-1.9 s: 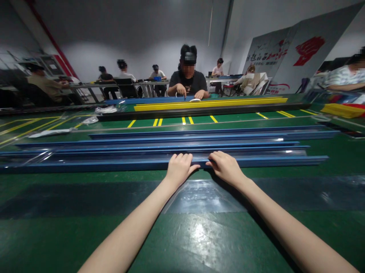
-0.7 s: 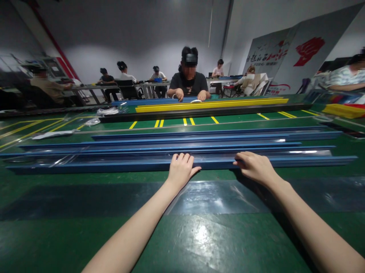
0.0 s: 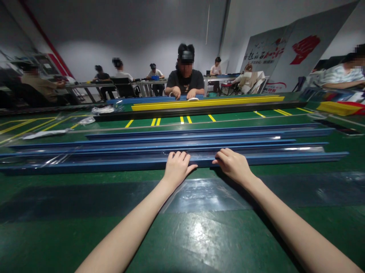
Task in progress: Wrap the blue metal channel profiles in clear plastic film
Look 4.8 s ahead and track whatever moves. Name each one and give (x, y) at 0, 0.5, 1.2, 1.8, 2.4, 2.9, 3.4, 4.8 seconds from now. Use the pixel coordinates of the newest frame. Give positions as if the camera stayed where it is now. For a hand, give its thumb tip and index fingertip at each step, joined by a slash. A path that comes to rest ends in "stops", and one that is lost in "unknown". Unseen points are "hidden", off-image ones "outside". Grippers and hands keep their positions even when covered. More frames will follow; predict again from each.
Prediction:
long blue metal channel profile: (179, 160) (187, 159) stops
right hand: (213, 160)/(217, 161) (226, 158)/(230, 161) (213, 160)/(215, 158) (213, 162)/(212, 158) (213, 161)/(212, 156) (214, 161)/(213, 156) (214, 161)/(213, 156) (206, 162)/(208, 161)

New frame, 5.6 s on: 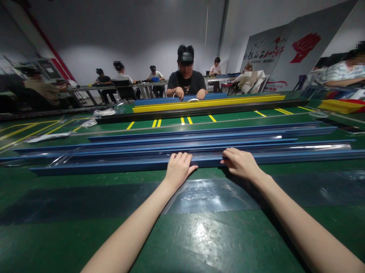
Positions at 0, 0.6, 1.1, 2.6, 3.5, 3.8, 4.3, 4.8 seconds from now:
long blue metal channel profile: (204, 160) (205, 159) (213, 159) stops
right hand: (223, 160)/(225, 161) (216, 161)/(219, 160) (218, 160)/(223, 161) (209, 164)/(208, 157) (210, 164)/(207, 157) (210, 164)/(208, 157) (210, 164)/(210, 161) (209, 164)/(207, 157)

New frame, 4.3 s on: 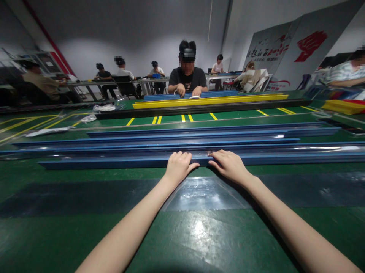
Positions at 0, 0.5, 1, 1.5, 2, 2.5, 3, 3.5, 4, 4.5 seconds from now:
long blue metal channel profile: (213, 158) (213, 158) (214, 158) (216, 158) (216, 158) (219, 158) (236, 157) (239, 157) stops
left hand: (199, 165)/(189, 162) (199, 165)/(190, 159) (199, 165)/(189, 159) (199, 165)/(189, 159) (199, 165)/(189, 159) (199, 164)/(195, 158) (198, 164)/(191, 153) stops
right hand: (210, 162)/(210, 159) (210, 162)/(208, 155) (209, 162)/(209, 158) (210, 161)/(212, 162) (206, 160)/(207, 162) (213, 159)/(213, 161) (230, 158)/(230, 160) (233, 158)/(234, 160) (217, 160)/(227, 159) (213, 159)/(221, 159)

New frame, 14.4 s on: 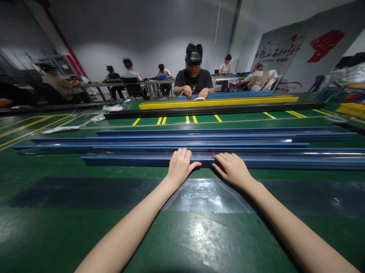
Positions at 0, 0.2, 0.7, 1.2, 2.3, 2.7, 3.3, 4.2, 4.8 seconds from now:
long blue metal channel profile: (260, 160) (260, 160) (260, 160) (260, 160) (282, 160) (282, 160) (296, 160) stops
right hand: (213, 164)/(214, 161) (214, 164)/(214, 161) (212, 164)/(212, 160) (210, 160)/(211, 162) (225, 161)/(229, 161) (215, 161)/(216, 161) (228, 160)/(230, 162) (216, 163)/(216, 159) (216, 164)/(215, 159)

